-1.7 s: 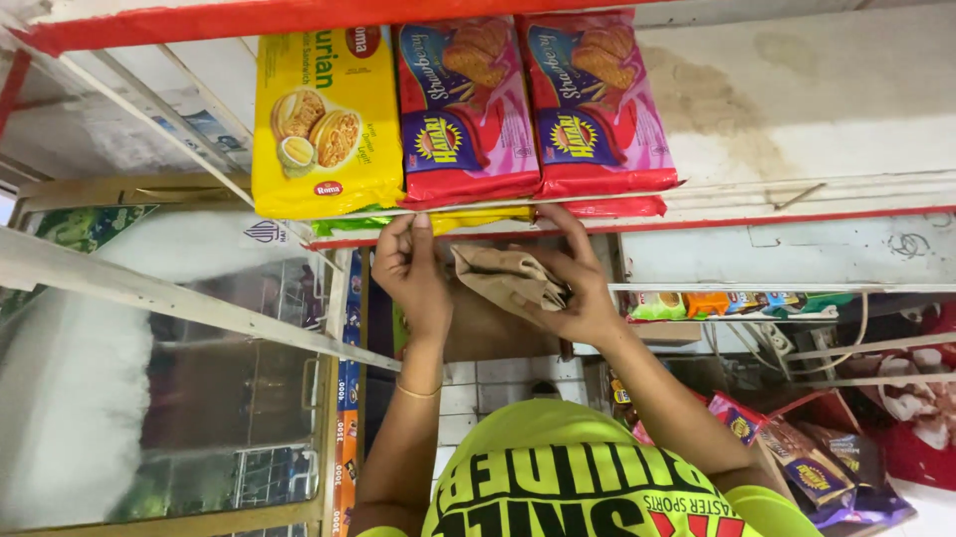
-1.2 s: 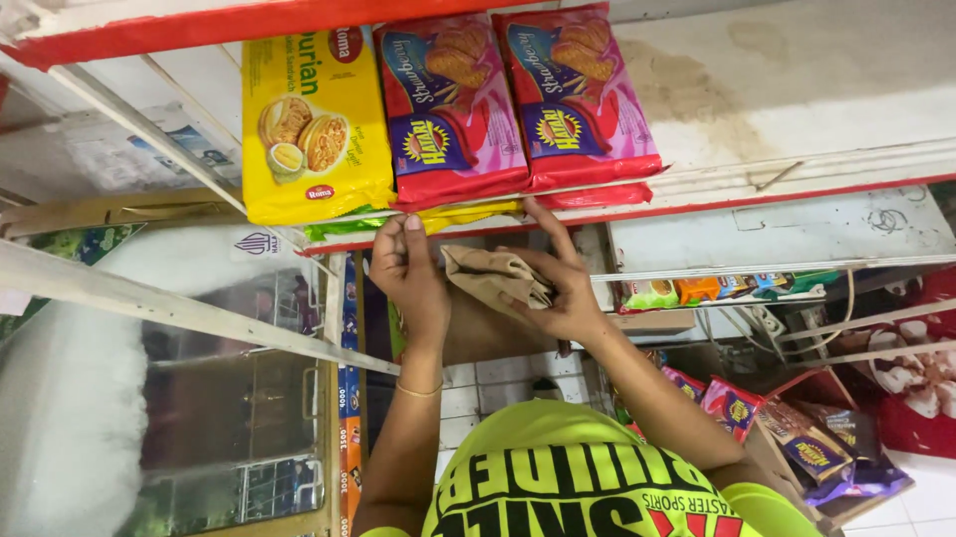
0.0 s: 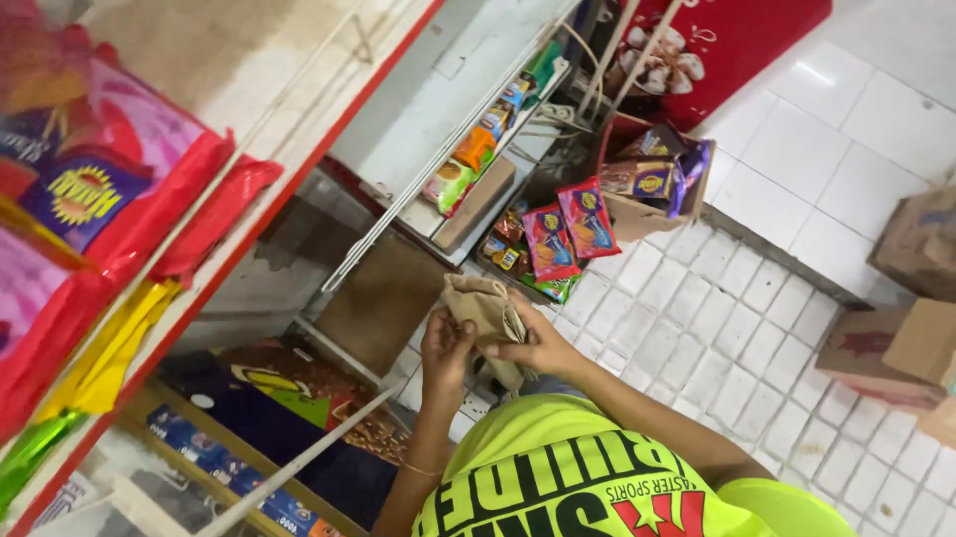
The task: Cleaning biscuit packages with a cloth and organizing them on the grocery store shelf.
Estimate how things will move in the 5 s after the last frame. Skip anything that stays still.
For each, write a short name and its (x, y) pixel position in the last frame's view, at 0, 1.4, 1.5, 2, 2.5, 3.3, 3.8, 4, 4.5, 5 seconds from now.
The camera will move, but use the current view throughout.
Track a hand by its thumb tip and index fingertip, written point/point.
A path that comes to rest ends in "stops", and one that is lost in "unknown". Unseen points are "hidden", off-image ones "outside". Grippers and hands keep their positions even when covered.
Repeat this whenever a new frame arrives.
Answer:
beige cloth: (482, 313) (588, 248) (583, 256) (617, 263) (675, 232) (646, 283) (650, 300) (685, 290) (657, 248) (593, 284)
pink strawberry biscuit pack: (589, 219) (591, 212) (587, 220) (601, 220) (610, 229) (603, 198) (604, 201) (593, 207) (605, 227) (585, 217)
left hand: (471, 318)/(459, 314) (585, 244)/(582, 261) (584, 250)/(577, 259) (583, 223)/(573, 229) (578, 223)/(569, 218) (553, 184)/(546, 187) (552, 189)/(547, 188) (540, 193)/(535, 189) (570, 227)/(567, 218) (527, 204)/(535, 203)
right hand: (488, 361)/(485, 316) (589, 253)/(588, 246) (584, 259)/(583, 253) (622, 260)/(614, 255) (673, 247)/(684, 234) (667, 312)/(650, 267) (662, 320)/(653, 292) (685, 310)/(685, 287) (665, 256)/(668, 229) (618, 317)/(608, 265)

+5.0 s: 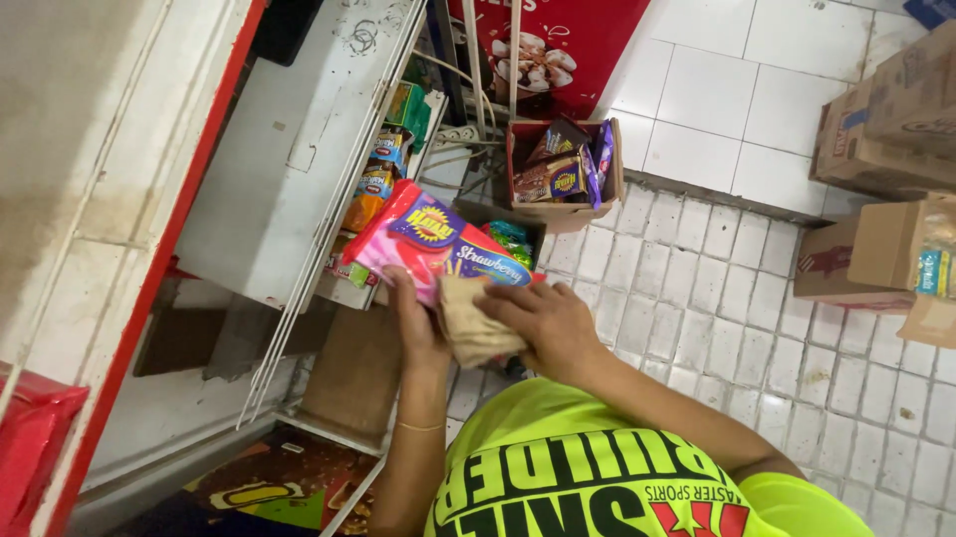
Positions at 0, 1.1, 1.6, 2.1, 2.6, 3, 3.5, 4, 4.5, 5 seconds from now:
beige cloth: (476, 321) (587, 232) (561, 236) (580, 330) (563, 159) (579, 223) (604, 238) (576, 257) (586, 212) (603, 150)
pink strawberry biscuit pack: (444, 260) (513, 256) (527, 267) (487, 270) (555, 279) (511, 279) (503, 276) (517, 274) (546, 252) (553, 216)
left hand: (389, 259)/(408, 246) (455, 235)/(462, 217) (525, 236)/(476, 184) (430, 266)/(448, 216) (453, 271)/(478, 208) (432, 269)/(473, 195) (460, 265)/(487, 229) (476, 246)/(459, 228) (543, 214)/(472, 203) (555, 255)/(514, 227)
right hand: (513, 344)/(483, 299) (584, 270)/(583, 239) (548, 271)/(547, 239) (596, 326)/(566, 305) (580, 228)/(553, 201) (592, 261)/(567, 232) (623, 267)/(601, 234) (595, 293)/(576, 261) (583, 266)/(564, 202) (603, 189)/(582, 179)

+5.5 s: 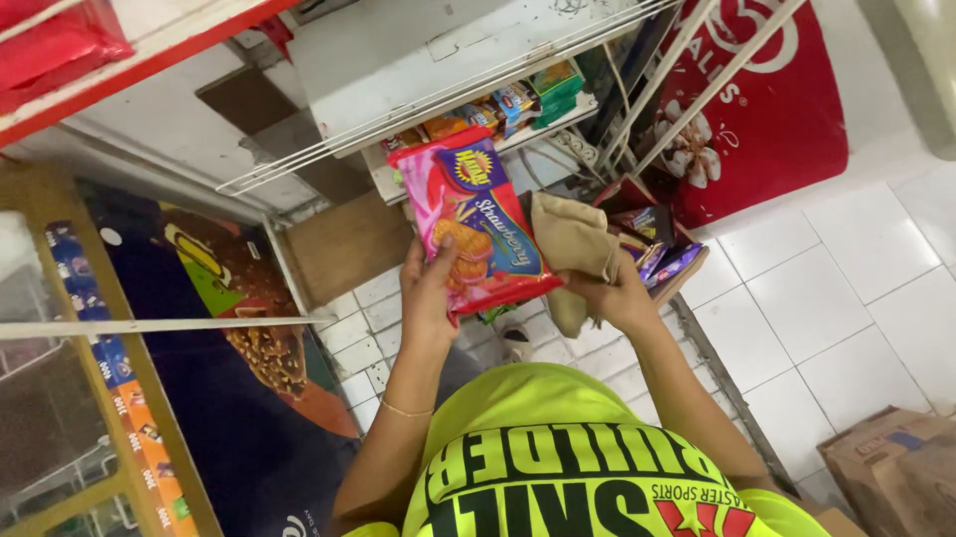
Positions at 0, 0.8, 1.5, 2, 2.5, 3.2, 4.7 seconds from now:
beige cloth: (572, 251) (434, 275) (371, 210) (384, 324) (376, 300) (467, 270) (367, 117)
pink strawberry biscuit pack: (472, 225) (323, 238) (354, 287) (284, 258) (198, 222) (268, 159) outside
left hand: (449, 239)/(435, 224) (326, 256)/(311, 246) (364, 326)/(331, 273) (278, 311)/(252, 269) (163, 301)/(163, 240) (235, 191)/(242, 145) (244, 107)/(215, 101)
right hand: (555, 282)/(562, 251) (438, 308)/(435, 279) (396, 246)/(384, 220) (408, 351)/(392, 318) (362, 338)/(327, 318) (460, 296)/(464, 258) (352, 139)/(365, 119)

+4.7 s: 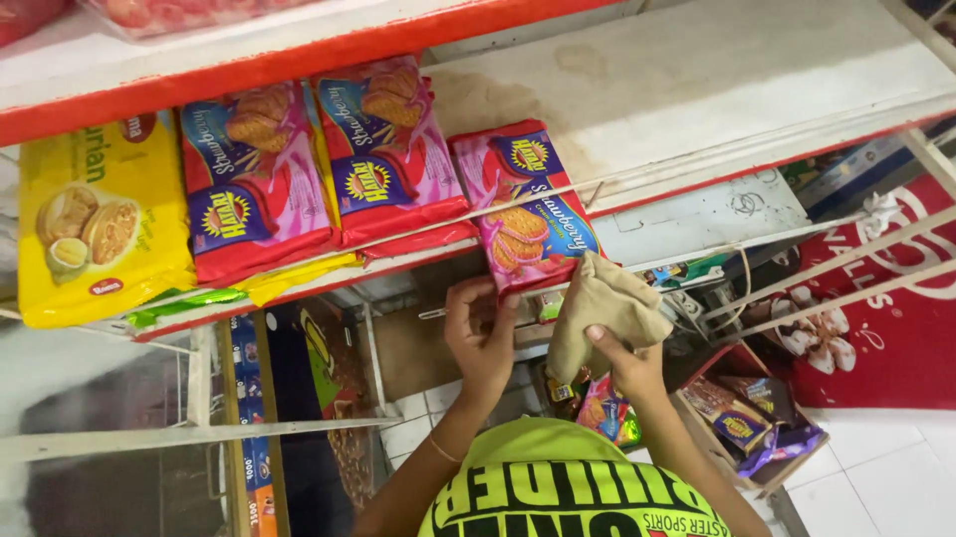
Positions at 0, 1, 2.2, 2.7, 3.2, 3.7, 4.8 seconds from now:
beige cloth: (603, 312) (541, 303) (545, 302) (539, 306) (529, 314) (502, 333) (437, 320)
pink strawberry biscuit pack: (524, 206) (510, 167) (507, 157) (502, 164) stops
left hand: (517, 295)/(493, 285) (483, 256)/(480, 250) (478, 247)/(479, 248) (476, 246)/(478, 244) (468, 249)/(467, 247) (422, 258)/(424, 253) (364, 270)/(366, 267)
right hand: (588, 328)/(597, 311) (549, 323)/(563, 238) (542, 316)/(547, 222) (546, 321)/(546, 233) (532, 330)/(535, 243) (505, 351)/(494, 277) (437, 328)/(464, 239)

